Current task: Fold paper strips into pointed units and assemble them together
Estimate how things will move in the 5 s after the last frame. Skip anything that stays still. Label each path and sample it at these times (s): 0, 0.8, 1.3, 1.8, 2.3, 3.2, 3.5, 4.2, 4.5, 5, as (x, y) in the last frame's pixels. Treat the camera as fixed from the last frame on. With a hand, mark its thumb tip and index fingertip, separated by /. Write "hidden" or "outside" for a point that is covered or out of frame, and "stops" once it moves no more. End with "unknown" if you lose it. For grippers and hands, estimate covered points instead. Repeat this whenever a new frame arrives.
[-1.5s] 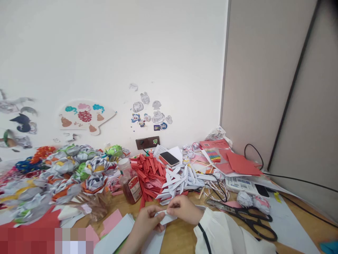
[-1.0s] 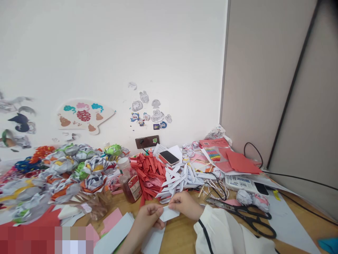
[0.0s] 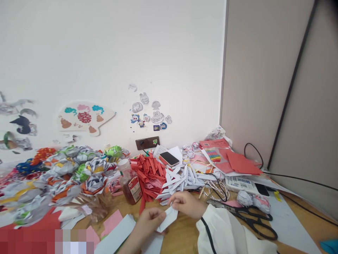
white folded paper strip: (167, 219) (168, 226) (162, 203) (166, 203) (165, 205) (165, 209) (166, 210) (165, 209) stops
left hand: (168, 212)/(166, 223) (171, 212)/(167, 220) (162, 204)/(156, 207) (161, 204)/(161, 200) (159, 203)/(159, 204) (165, 207)/(162, 207) (164, 206)/(163, 208) (162, 208)/(160, 205) (160, 208)/(160, 207) (160, 204)/(160, 200)
right hand: (171, 207)/(167, 206) (169, 211)/(170, 209) (165, 213)/(166, 209) (173, 200)/(169, 200) (172, 199)/(168, 198) (169, 207)/(167, 209) (168, 207)/(168, 209) (171, 208)/(165, 206) stops

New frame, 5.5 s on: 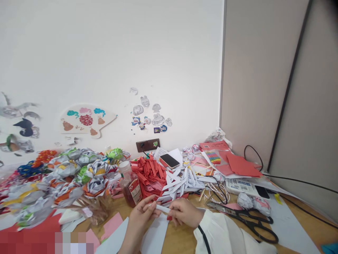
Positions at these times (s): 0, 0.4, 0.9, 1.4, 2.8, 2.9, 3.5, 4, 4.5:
white folded paper strip: (163, 210) (163, 208) (162, 206) (163, 210) (190, 174) (189, 174) hidden hidden hidden
white paper strip: (155, 235) (155, 235) (155, 235) (155, 235) (155, 235) (155, 235) (151, 238) (162, 198) (160, 206)
left hand: (159, 202)/(157, 196) (156, 200)/(156, 194) (153, 199)/(152, 195) (158, 201)/(155, 199) (149, 196)/(149, 195) (148, 195)/(148, 195) (145, 197)/(146, 197) (146, 200)/(144, 197) (166, 206)/(168, 203)
right hand: (168, 212)/(169, 219) (169, 211)/(170, 218) (172, 210)/(173, 215) (170, 213)/(176, 221) (188, 178)/(191, 188) (188, 178)/(192, 188) (156, 244)/(157, 237) (171, 203)/(168, 207) (165, 212)/(161, 217)

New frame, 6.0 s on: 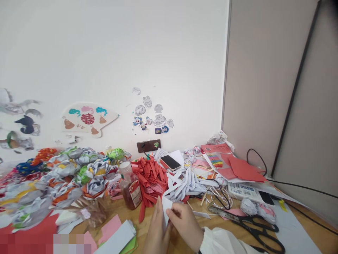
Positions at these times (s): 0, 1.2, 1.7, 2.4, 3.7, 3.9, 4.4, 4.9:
white paper strip: (166, 210) (168, 208) (169, 211) (170, 222) (174, 214) (175, 210) (176, 214) (171, 208)
left hand: (168, 220)/(161, 197) (170, 217)/(168, 201) (173, 217)/(175, 209) (174, 215)/(178, 218) (177, 218)/(176, 227) (176, 217)/(174, 228) (177, 219)/(174, 232) (172, 214)/(173, 226)
right hand: (168, 210)/(175, 220) (169, 206)/(171, 217) (170, 203)/(168, 204) (169, 204)/(174, 210) (176, 194)/(182, 204) (177, 194)/(179, 200) (180, 189)/(178, 198) (173, 199)/(178, 210)

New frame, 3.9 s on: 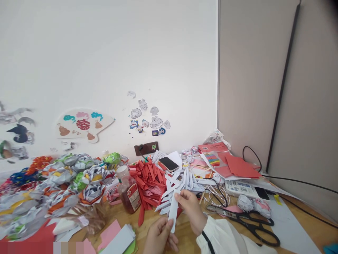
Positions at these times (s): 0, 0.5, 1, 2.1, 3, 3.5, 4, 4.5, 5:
white paper strip: (173, 212) (174, 215) (170, 210) (170, 227) (172, 233) (171, 237) (172, 237) (174, 240) (177, 239)
left hand: (174, 218)/(173, 229) (176, 220)/(173, 233) (170, 215)/(172, 227) (169, 218)/(168, 214) (164, 213)/(167, 222) (164, 216)/(164, 225) (164, 213)/(163, 224) (164, 213)/(163, 225) (167, 219)/(165, 229)
right hand: (174, 195)/(177, 201) (177, 190)/(176, 199) (171, 201)/(176, 211) (169, 213)/(164, 211) (168, 219)/(165, 222) (165, 216)/(171, 225) (166, 218)/(167, 223) (167, 219)/(168, 223) (168, 221)/(168, 225)

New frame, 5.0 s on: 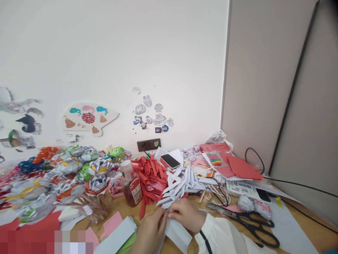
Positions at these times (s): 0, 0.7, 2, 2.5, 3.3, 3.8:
white paper strip: (177, 233) (169, 201) (166, 195) (166, 195) (170, 223) (170, 227)
left hand: (168, 213)/(166, 222) (160, 202)/(161, 204) (169, 208)/(166, 218) (169, 210)/(164, 220) (165, 207)/(164, 215) (164, 206)/(165, 213)
right hand: (169, 215)/(169, 219) (168, 210)/(165, 211) (170, 207)/(167, 203) (172, 203)/(171, 192) (169, 207)/(167, 209) (167, 210)/(164, 212)

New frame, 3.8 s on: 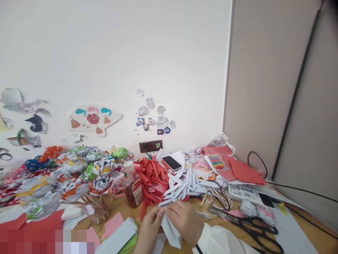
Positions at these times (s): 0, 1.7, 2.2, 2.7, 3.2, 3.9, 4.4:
white paper strip: (171, 230) (170, 235) (171, 229) (164, 197) (165, 196) stops
right hand: (168, 212)/(165, 215) (169, 214)/(170, 218) (170, 211)/(172, 214) (167, 214)/(165, 215) (168, 210)/(168, 211) (169, 211)/(167, 209) (170, 208)/(170, 201)

